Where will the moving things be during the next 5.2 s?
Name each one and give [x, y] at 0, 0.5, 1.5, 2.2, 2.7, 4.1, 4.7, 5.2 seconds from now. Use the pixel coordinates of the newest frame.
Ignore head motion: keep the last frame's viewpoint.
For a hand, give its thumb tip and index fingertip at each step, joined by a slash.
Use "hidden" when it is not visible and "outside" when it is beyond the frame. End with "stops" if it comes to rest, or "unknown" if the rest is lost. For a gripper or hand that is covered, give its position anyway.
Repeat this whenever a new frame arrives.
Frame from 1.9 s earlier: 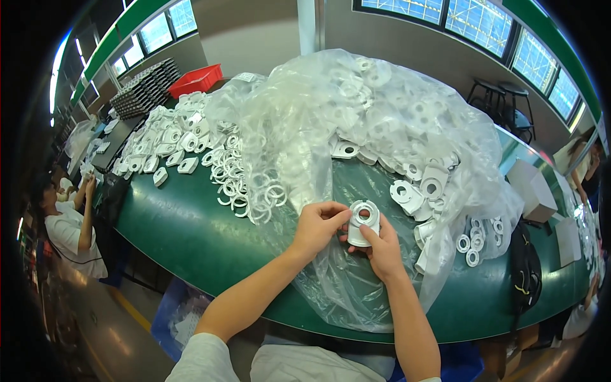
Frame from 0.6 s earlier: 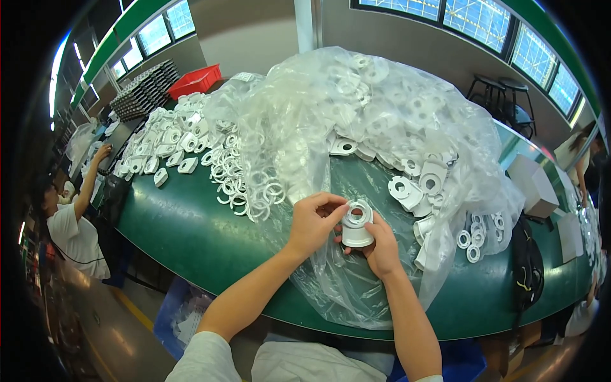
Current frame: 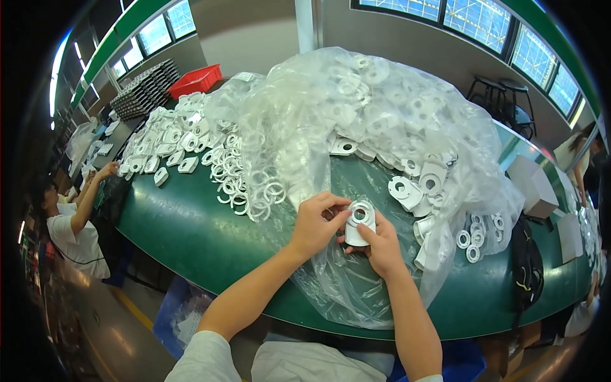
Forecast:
white plastic housing with round hole: [360, 224] [360, 226] [358, 230] [352, 242] [351, 228] [160, 188] stops
white C-shaped plastic clip: [360, 212] [361, 212] [358, 216] [352, 231] [349, 217] hidden hidden hidden
round white ring insert: [463, 239] [463, 239] [463, 239] [463, 239] [463, 239] hidden [392, 186] [372, 196]
left hand: [347, 213]/[349, 204] [345, 207]/[348, 201] [350, 210]/[355, 200] [349, 225]/[353, 219] [342, 211]/[351, 203] [453, 255]/[455, 248] [385, 186]/[384, 183] [362, 207]/[362, 202]
right hand: [360, 222]/[353, 210] [359, 225]/[354, 210] [369, 214]/[353, 219] [362, 219]/[352, 235] [355, 224]/[346, 217] [332, 230]/[328, 227] [342, 231]/[339, 229] [385, 218]/[393, 198]

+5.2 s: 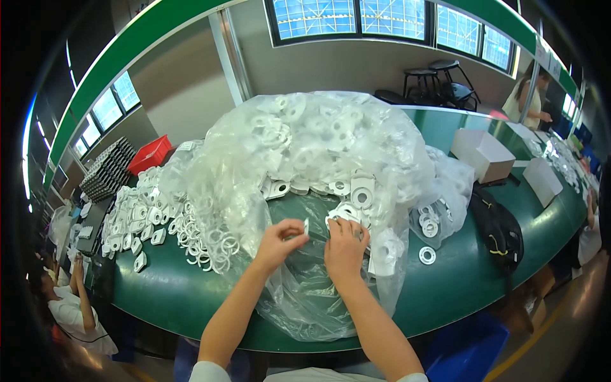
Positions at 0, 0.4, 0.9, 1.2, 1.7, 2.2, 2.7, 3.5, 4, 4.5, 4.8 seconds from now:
white plastic housing with round hole: [344, 218] [342, 217] [333, 235] [331, 237] [317, 251] [310, 259] [315, 255] [311, 254] stops
white C-shaped plastic clip: hidden hidden hidden hidden hidden hidden hidden [227, 243] [276, 230] [299, 244] [301, 247]
round white ring insert: [306, 226] [290, 243] [290, 244] [288, 243] [284, 245] [289, 251] [293, 249] [299, 247] [297, 249] stops
left hand: [305, 238]/[305, 232] [294, 258]/[291, 249] [299, 258]/[296, 250] [298, 257]/[295, 249] [299, 258]/[291, 232] [301, 261]/[299, 240] [284, 261]/[283, 247] [236, 238]/[238, 232] [267, 236]/[267, 229] [289, 248]/[291, 244] [293, 251]/[294, 248]
right hand: [331, 240]/[332, 220] [332, 240]/[333, 225] [335, 247]/[335, 227] [327, 250]/[329, 239] [323, 235]/[313, 233] [307, 252]/[303, 238] [311, 249]/[307, 238] [313, 244]/[304, 242] [315, 239]/[301, 244] [317, 238]/[298, 245] [309, 245]/[298, 243]

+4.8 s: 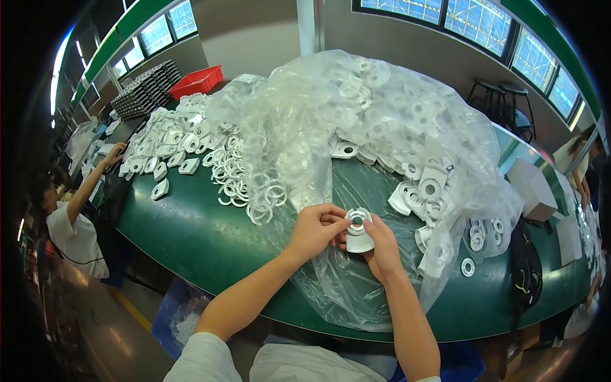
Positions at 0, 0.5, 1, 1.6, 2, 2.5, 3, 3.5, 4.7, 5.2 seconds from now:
white plastic housing with round hole: [359, 232] [360, 231] [356, 232] [358, 233] [352, 241] [351, 243] [352, 252] [351, 245] [180, 195] [172, 184]
white C-shaped plastic clip: [358, 219] [359, 218] [355, 219] [359, 219] [352, 226] [351, 231] [350, 241] [348, 232] hidden hidden
round white ring insert: [357, 223] [359, 221] [355, 222] [359, 223] [356, 227] [350, 234] [349, 244] [348, 234] hidden hidden
left hand: [349, 220]/[348, 218] [342, 216]/[342, 209] [344, 215]/[346, 215] [347, 219]/[351, 213] [345, 222]/[351, 214] [349, 222]/[350, 216] [344, 234]/[347, 227] [347, 227]/[347, 219] [177, 206]/[174, 198] [378, 205]/[387, 197]
right hand: [367, 220]/[354, 214] [359, 233]/[357, 209] [355, 235]/[351, 217] [370, 217]/[354, 220] [359, 224]/[347, 231] [359, 225]/[348, 236] [354, 236]/[346, 244] [362, 225]/[347, 234] [352, 231]/[342, 230] [369, 221]/[365, 217]

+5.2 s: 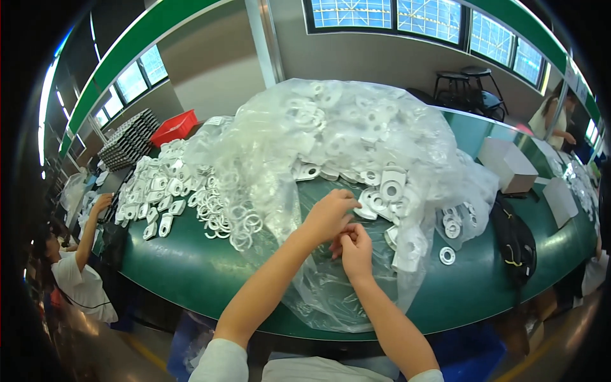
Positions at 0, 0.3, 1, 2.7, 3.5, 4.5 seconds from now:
white plastic housing with round hole: [367, 204] [352, 206] [336, 228] [336, 233] stops
white C-shaped plastic clip: hidden hidden hidden [240, 243] [327, 214] [331, 223]
round white ring insert: [447, 255] [447, 255] [447, 259] [337, 223] stops
left hand: [348, 217]/[354, 207] [342, 216]/[343, 212] [439, 260]/[441, 255] [236, 241]/[232, 236] [316, 227]/[319, 219] [317, 228]/[319, 221]
right hand: [342, 232]/[338, 230] [340, 230]/[336, 227] [335, 231]/[329, 218] [345, 224]/[340, 217] [348, 221]/[331, 223] [338, 233]/[333, 220]

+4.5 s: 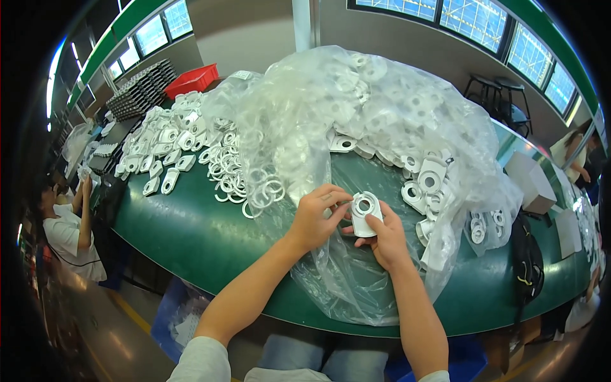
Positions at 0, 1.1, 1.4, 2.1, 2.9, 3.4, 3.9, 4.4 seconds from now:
white plastic housing with round hole: [366, 216] [362, 220] [354, 228] [353, 237] [360, 223] [233, 217] [171, 190] [171, 190]
white plastic housing with round hole: [414, 196] [414, 196] [414, 196] [414, 196] [414, 196] [414, 196] [414, 196] [365, 165]
white C-shaped plastic clip: [363, 203] [361, 207] [355, 213] [351, 226] [356, 213] [223, 214] hidden hidden
round white ring insert: [364, 205] [361, 210] [358, 215] [350, 228] [356, 215] [223, 215] hidden hidden
left hand: [347, 206]/[351, 199] [349, 208]/[353, 200] [349, 213]/[356, 204] [348, 216]/[349, 211] [345, 216]/[355, 198] [219, 216]/[215, 206] [341, 193]/[341, 184] [348, 148]/[347, 145]
right hand: [367, 215]/[362, 199] [371, 207]/[356, 208] [361, 215]/[349, 220] [359, 216]/[350, 231] [355, 226]/[352, 213] [360, 221]/[352, 216] [365, 212]/[357, 209] [360, 205]/[357, 193]

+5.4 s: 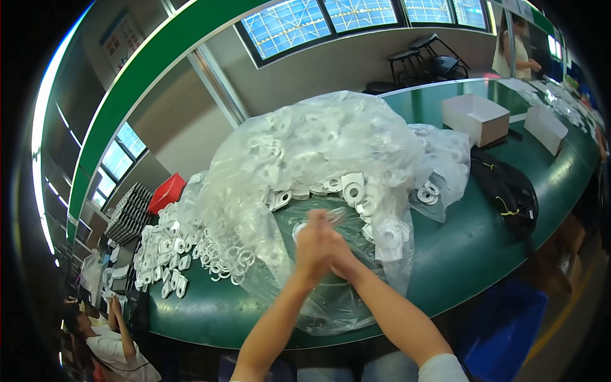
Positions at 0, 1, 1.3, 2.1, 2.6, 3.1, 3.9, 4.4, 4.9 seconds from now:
white plastic housing with round hole: [300, 234] [315, 249] [316, 247] [311, 247] [312, 245] [309, 247] [312, 246] [313, 247] [309, 250]
white C-shaped plastic clip: hidden hidden [237, 287] [291, 227] [283, 242] [298, 232] [308, 236] stops
round white ring insert: [333, 217] [315, 240] [316, 237] [313, 238] [313, 236] [309, 239] [312, 237] [313, 238] [310, 241]
left hand: [328, 222]/[329, 215] [246, 270]/[243, 265] [236, 291]/[232, 288] [277, 229]/[278, 225] [277, 240]/[273, 229] [288, 237]/[294, 236] [301, 241]/[301, 241] stops
right hand: [312, 245]/[311, 228] [319, 241]/[316, 238] [320, 237]/[316, 236] [316, 240]/[313, 237] [320, 234]/[314, 235] [318, 253]/[314, 236] [318, 253]/[314, 236] [315, 247]/[314, 237] [313, 250]/[312, 238]

